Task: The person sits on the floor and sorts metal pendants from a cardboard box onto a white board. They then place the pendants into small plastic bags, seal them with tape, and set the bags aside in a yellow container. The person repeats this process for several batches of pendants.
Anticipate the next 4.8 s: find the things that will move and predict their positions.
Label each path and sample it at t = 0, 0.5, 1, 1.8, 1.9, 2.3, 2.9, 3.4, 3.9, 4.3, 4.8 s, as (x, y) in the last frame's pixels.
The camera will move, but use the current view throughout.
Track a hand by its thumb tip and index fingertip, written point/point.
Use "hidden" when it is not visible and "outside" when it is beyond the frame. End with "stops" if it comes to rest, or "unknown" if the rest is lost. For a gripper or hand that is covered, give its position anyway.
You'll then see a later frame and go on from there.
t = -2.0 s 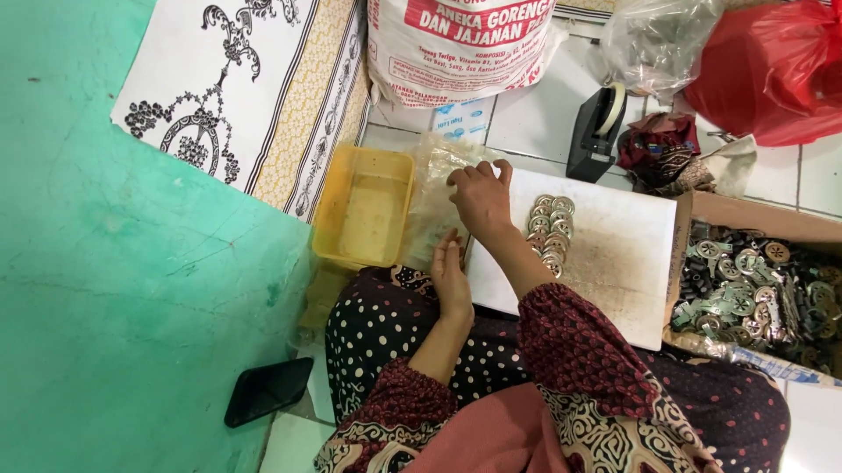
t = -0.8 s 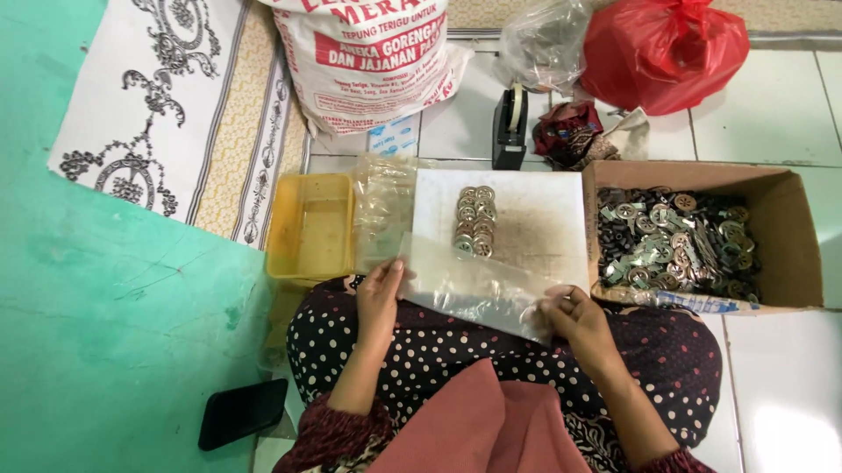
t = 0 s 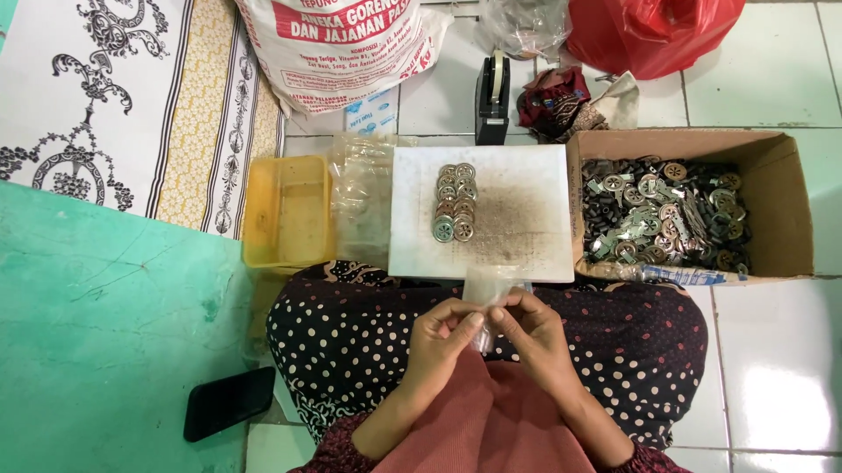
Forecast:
small clear plastic bag: (488, 300) (456, 274) (490, 308) (419, 262) (452, 265) (412, 258) (352, 273) (388, 270) (396, 277) (416, 278) (411, 247)
round metal pendant: (463, 230) (463, 230) (463, 230) (463, 230) (463, 230) (463, 230) (451, 232) (431, 232) hidden hidden hidden
left hand: (481, 319)/(487, 314) (476, 309)/(472, 304) (475, 344)/(477, 264) (464, 281)/(451, 273) (451, 277)/(446, 271) (400, 274)/(397, 266) (322, 269)/(321, 261) (372, 247)/(374, 241) (399, 240)/(403, 236) (402, 251)/(407, 241) (395, 213)/(399, 205)
right hand: (493, 313)/(489, 311) (491, 280)/(473, 278) (532, 291)/(510, 289) (455, 283)/(459, 268) (472, 284)/(475, 266) (470, 236)/(474, 218) (445, 242)/(440, 217) (430, 242)/(433, 241) (402, 277)/(394, 280) (464, 233)/(457, 211) (453, 239)/(447, 220)

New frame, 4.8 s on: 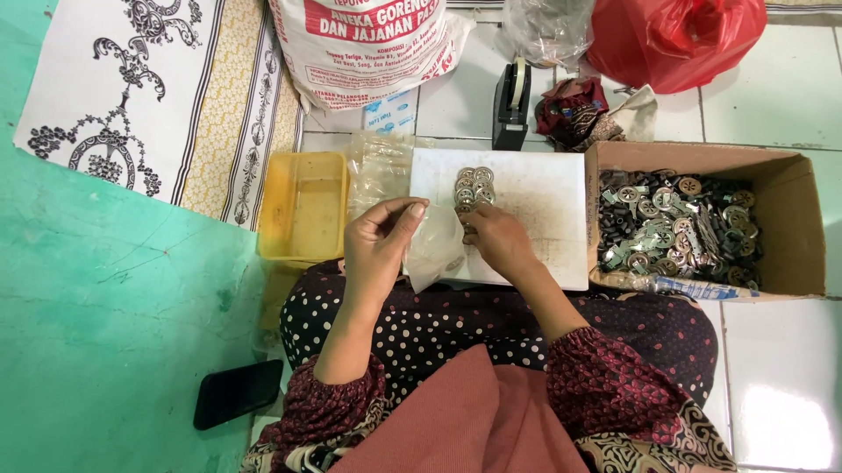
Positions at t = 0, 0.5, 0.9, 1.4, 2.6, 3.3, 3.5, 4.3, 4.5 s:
round copper-toned pendant: (463, 210) (463, 210) (463, 210) (463, 210) (470, 212) (442, 245) hidden hidden hidden
round metal pendant: (482, 203) (482, 203) (482, 203) (482, 203) (482, 203) (482, 203) (482, 203) (485, 215) (497, 186)
left hand: (422, 211)/(425, 204) (429, 210)/(430, 204) (424, 207)/(429, 201) (450, 218)/(452, 214) (426, 206)/(429, 201) (446, 204)/(448, 203) stops
right hand: (467, 242)/(463, 222) (467, 217)/(472, 209) (484, 187)/(484, 179) (483, 228)/(490, 211) (465, 232)/(469, 207) (446, 240)/(449, 233) (475, 195)/(481, 189) (486, 218)/(491, 205) (499, 190)/(509, 177)

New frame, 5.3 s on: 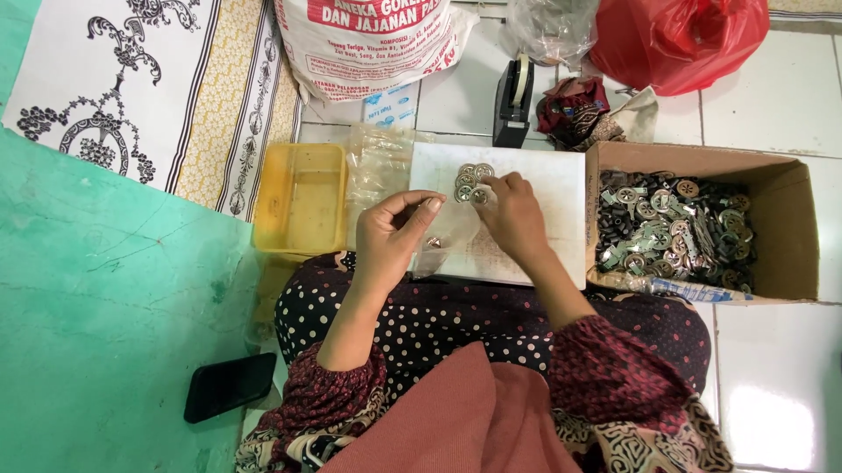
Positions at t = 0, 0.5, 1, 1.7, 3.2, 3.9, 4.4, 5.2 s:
small clear plastic bag: (443, 238) (443, 238) (440, 239) (441, 243) (436, 241) (443, 241) (435, 253) (438, 242)
round metal pendant: (479, 196) (479, 206) (475, 212) (479, 236) hidden hidden hidden hidden
round metal pendant: (463, 193) (463, 193) (463, 193) (463, 193) (466, 194) (477, 198) (442, 239) hidden
right hand: (478, 208)/(485, 181) (475, 218)/(481, 196) (465, 224)/(470, 215) (468, 240)/(478, 222) (468, 204)/(467, 179) (476, 209)/(476, 195) (450, 233)/(448, 229) (494, 189)/(482, 170)

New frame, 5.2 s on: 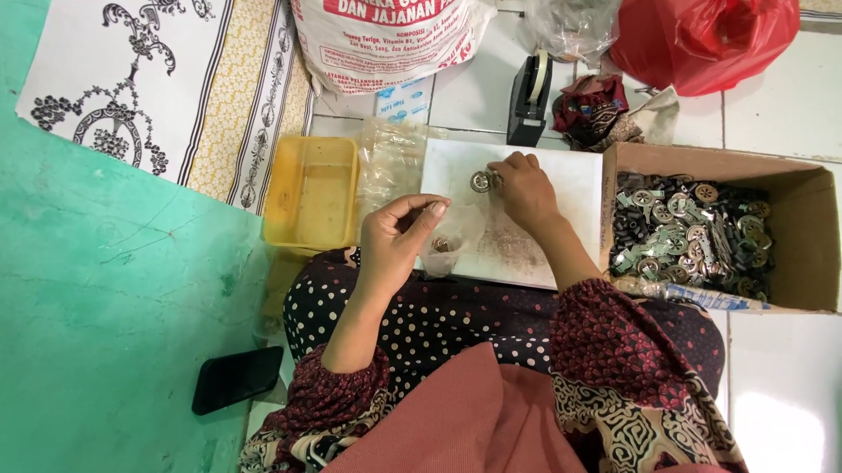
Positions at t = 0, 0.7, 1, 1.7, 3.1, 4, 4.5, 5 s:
small clear plastic bag: (451, 240) (446, 239) (443, 239) (438, 256) (502, 215) (500, 212) (496, 209) (498, 204)
round metal pendant: (496, 175) (487, 178) (480, 161) hidden hidden hidden hidden hidden
round metal pendant: (482, 181) (476, 181) (468, 162) hidden hidden hidden hidden hidden
left hand: (445, 203)/(447, 200) (441, 204)/(446, 201) (440, 202)/(444, 200) (437, 209)/(447, 205) (481, 262)/(475, 245) (498, 277)/(492, 242) (496, 276)/(499, 234) (497, 277)/(499, 234)
right hand: (505, 186)/(494, 167) (488, 190)/(485, 172) (473, 174)/(482, 150) (451, 261)/(468, 246) (513, 232)/(527, 208) (480, 245)/(465, 208) (542, 147)/(546, 143) (537, 138)/(544, 134)

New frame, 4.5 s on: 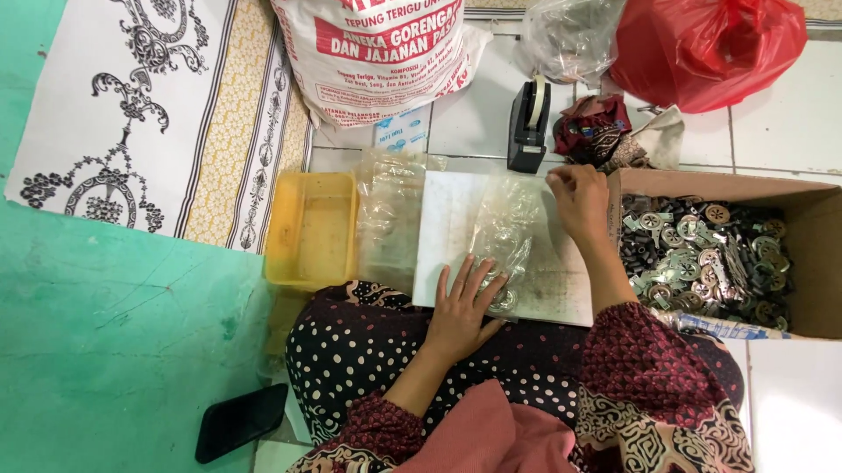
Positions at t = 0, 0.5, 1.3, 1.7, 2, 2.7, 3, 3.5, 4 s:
small clear plastic bag: (504, 247) (505, 242) (497, 248) (502, 254) (498, 265) stops
left hand: (506, 315)/(508, 274) (507, 316)/(507, 274) (519, 330)/(514, 283) (504, 241)/(508, 227) (493, 233)/(503, 221) (482, 228)/(481, 211) (480, 231)/(470, 194) (477, 227)/(474, 207) (469, 230)/(476, 233)
right hand: (549, 178)/(553, 174) (544, 169)/(551, 165) (507, 210)/(512, 176) (529, 191)/(538, 186) (518, 210)/(524, 203) (515, 227)/(521, 211) (513, 229)/(518, 219) (519, 229)/(519, 224) (524, 242)/(516, 238)

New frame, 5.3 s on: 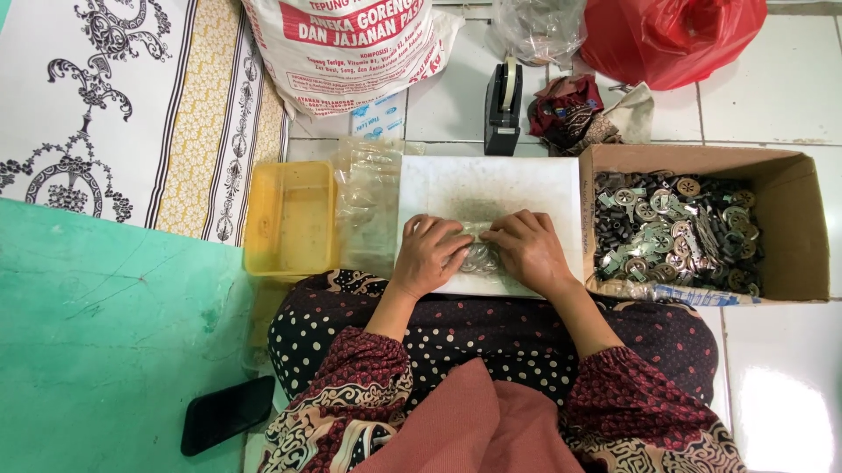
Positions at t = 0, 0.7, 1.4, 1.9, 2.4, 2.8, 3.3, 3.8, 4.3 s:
strip of clear tape: hidden hidden (504, 118) (500, 132) (503, 135) (504, 137) (509, 155) (480, 244) (472, 245)
right hand: (495, 240)/(486, 239) (511, 124)/(516, 124) (510, 108)/(512, 111) (513, 132)/(523, 128) (509, 142)/(527, 140) (508, 159)/(539, 130) (513, 157)/(511, 146) (493, 247)/(490, 245) (481, 244)/(480, 241)

